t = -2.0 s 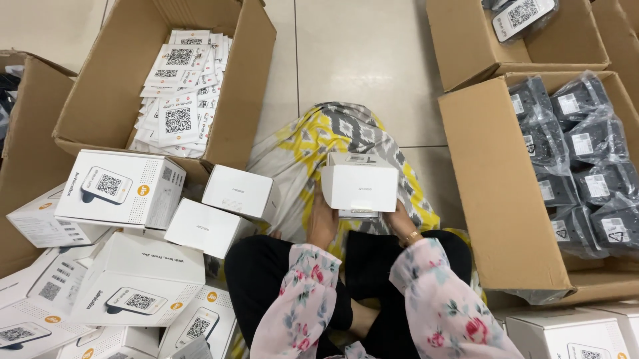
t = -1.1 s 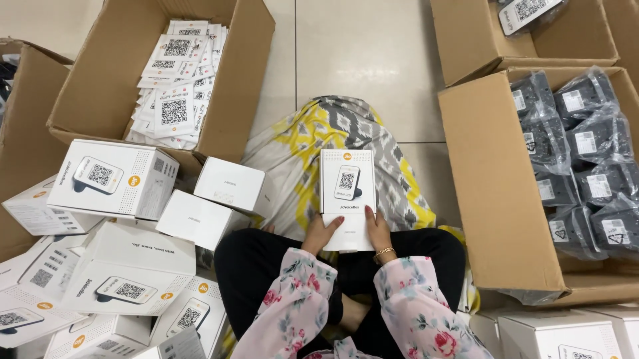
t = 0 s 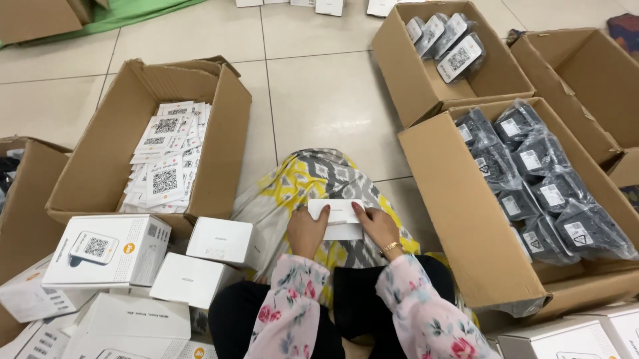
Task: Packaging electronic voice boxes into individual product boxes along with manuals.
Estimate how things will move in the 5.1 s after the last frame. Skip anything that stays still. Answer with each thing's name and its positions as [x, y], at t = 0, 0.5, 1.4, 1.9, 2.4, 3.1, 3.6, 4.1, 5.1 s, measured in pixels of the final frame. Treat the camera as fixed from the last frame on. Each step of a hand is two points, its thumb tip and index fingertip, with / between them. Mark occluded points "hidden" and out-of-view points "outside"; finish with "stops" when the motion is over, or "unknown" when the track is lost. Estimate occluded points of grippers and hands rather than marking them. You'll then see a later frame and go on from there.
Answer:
white product box: [335, 217] [325, 234] [563, 324] outside outside hidden hidden hidden hidden
white product box: [128, 331] hidden hidden hidden hidden outside outside [330, 260] [348, 241]
left hand: [329, 209]/[308, 211] [310, 234]/[297, 228] [538, 358]/[521, 301] outside outside outside outside [328, 307]/[280, 249] [349, 272]/[366, 277]
right hand: [354, 207]/[363, 215] [341, 240]/[354, 222] outside outside outside [148, 340]/[148, 315] [172, 358]/[173, 313] [360, 260]/[361, 220] [390, 249]/[384, 242]

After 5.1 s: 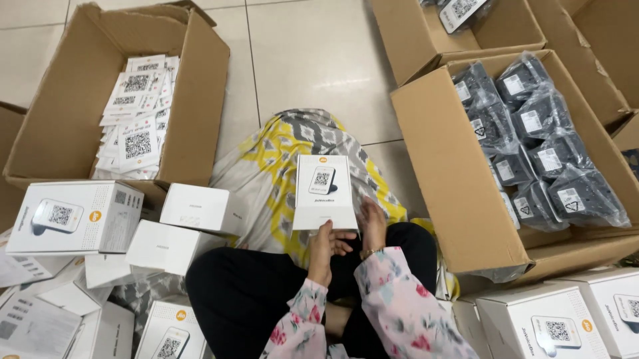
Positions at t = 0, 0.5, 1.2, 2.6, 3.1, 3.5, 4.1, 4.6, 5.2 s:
white product box: [324, 191] [327, 203] [320, 205] [328, 198] stops
black voice box with white QR face: [583, 199] [583, 199] [583, 199] [583, 199] [587, 201] [612, 186] [545, 193] [344, 219] [328, 272]
clear plastic bag: [585, 199] [585, 199] [585, 199] [585, 199] [587, 201] [613, 186] [545, 193] [357, 256] [299, 216]
left hand: [327, 222]/[344, 229] [337, 235]/[357, 245] [328, 214]/[326, 195] [524, 236]/[520, 213] [523, 239]/[518, 217] [522, 239]/[516, 218] [484, 230]/[480, 209] [337, 251]/[345, 232] [290, 226]/[273, 210]
right hand: [372, 205]/[367, 199] [343, 233]/[338, 224] [306, 254]/[325, 216] [584, 219]/outside [590, 228]/[603, 190] [580, 206]/[632, 209] [562, 221]/[566, 221] [372, 222]/[352, 227] [328, 256]/[330, 247]

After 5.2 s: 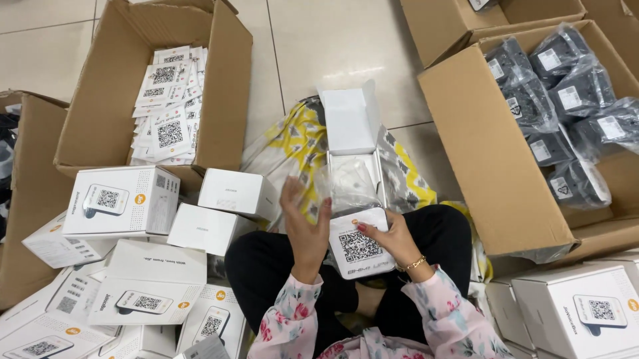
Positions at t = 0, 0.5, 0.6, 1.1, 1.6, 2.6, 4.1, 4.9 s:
white product box: [354, 177] [354, 177] [354, 177] [354, 177] [354, 177] [355, 176] [342, 165] [342, 165]
black voice box with white QR face: [360, 243] [366, 222] [360, 197] [358, 181] [355, 175] [354, 183] [347, 165] [347, 165]
white QR code manual card: [170, 134] [170, 134] [170, 134] [170, 134] [170, 134] [170, 134] [154, 129] [140, 61]
left hand: [326, 195]/[307, 180] [355, 207]/[352, 199] [346, 177]/[335, 170] [349, 160]/[334, 163] [347, 162]/[326, 147] [355, 200]/[322, 164] [174, 118]/[169, 114] [169, 103]/[147, 82]
right hand: [360, 229]/[361, 220] [377, 195]/[384, 187] [375, 172]/[386, 166] [361, 166]/[379, 157] [356, 164]/[373, 142] [361, 222]/[364, 165] [230, 156]/[227, 126] [227, 163]/[227, 143]

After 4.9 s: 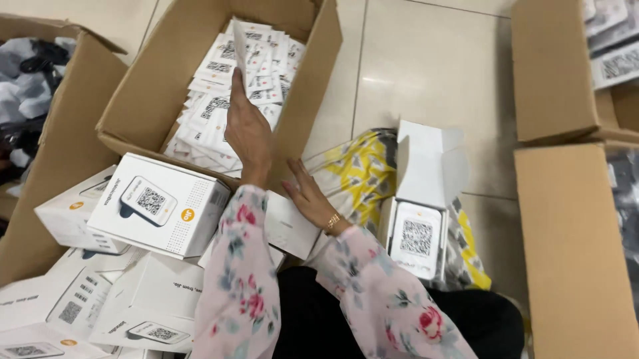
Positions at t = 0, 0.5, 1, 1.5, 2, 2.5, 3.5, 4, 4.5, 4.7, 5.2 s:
white product box: [417, 234] [417, 234] [426, 236] [431, 240] [423, 247] [424, 246] [404, 252] [417, 256] [430, 241] [417, 246] outside
white QR code manual card: [240, 50] [399, 237] [414, 238] [414, 239] [410, 273] hidden hidden hidden hidden hidden hidden
left hand: [247, 102]/[233, 72] [381, 233]/[398, 236] [397, 206]/[406, 210] [392, 230]/[393, 203] [394, 259]/[395, 245] [392, 259]/[390, 240] [388, 271]/[373, 257] [398, 269]/[382, 246] [405, 232]/[386, 215] [372, 225]/[374, 232] [502, 334]/[494, 286]
right hand: [284, 185]/[289, 160] [435, 248]/[442, 232] [391, 253]/[427, 236] [389, 256]/[423, 235] [420, 250]/[421, 247] [424, 256]/[426, 249] [412, 258]/[410, 262] [419, 263]/[421, 257] [429, 230]/[430, 226] [411, 255]/[426, 236] outside

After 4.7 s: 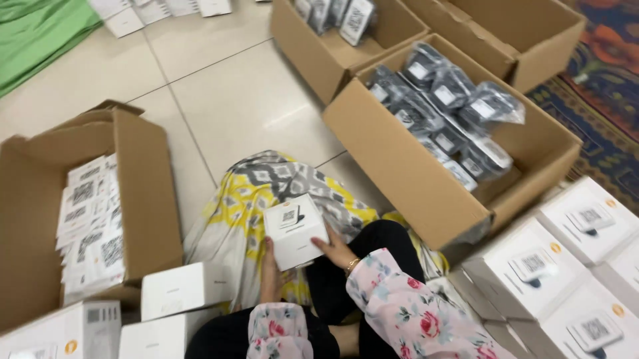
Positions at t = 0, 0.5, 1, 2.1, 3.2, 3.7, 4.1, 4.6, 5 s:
white product box: [296, 230] [411, 209] outside hidden hidden hidden hidden hidden hidden
white product box: [65, 334] [65, 334] [65, 334] [65, 334] [64, 313] [293, 249] [284, 262] [282, 244] [298, 257]
left hand: [266, 240]/[283, 242] [359, 247]/[349, 218] [576, 237]/[569, 217] [354, 261]/[350, 253] outside [298, 269]/[298, 263] [287, 286]/[284, 289] [275, 268]/[300, 269] [296, 301]/[315, 303]
right hand: [312, 239]/[320, 217] [433, 258]/[430, 227] [617, 284]/[625, 278] [446, 269]/[455, 253] [152, 291]/[134, 286] [309, 246]/[306, 242] [305, 245]/[306, 234] [311, 300]/[308, 291] [320, 279]/[306, 291]

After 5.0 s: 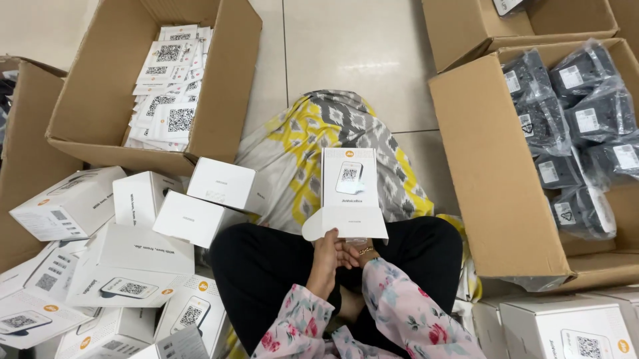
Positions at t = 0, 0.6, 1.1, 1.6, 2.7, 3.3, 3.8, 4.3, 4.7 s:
white product box: [348, 192] [346, 172] [348, 164] stops
black voice box with white QR face: [524, 162] [524, 162] [524, 162] [515, 166] [356, 179] [350, 160] [351, 168] [347, 165] [347, 165]
left hand: [334, 229]/[350, 239] [359, 153]/[350, 124] [435, 164]/[435, 146] [528, 203]/[532, 184] [345, 168]/[330, 149] [351, 170]/[339, 153] [300, 130]/[297, 128] [211, 134]/[172, 126] [180, 112]/[154, 105]
right hand: [354, 223]/[335, 227] [325, 220]/[347, 187] [453, 197]/[447, 194] [545, 138]/[515, 144] [368, 173]/[372, 173] [356, 172]/[362, 151] [333, 162]/[339, 139] [211, 146]/[205, 126] [212, 144]/[205, 125]

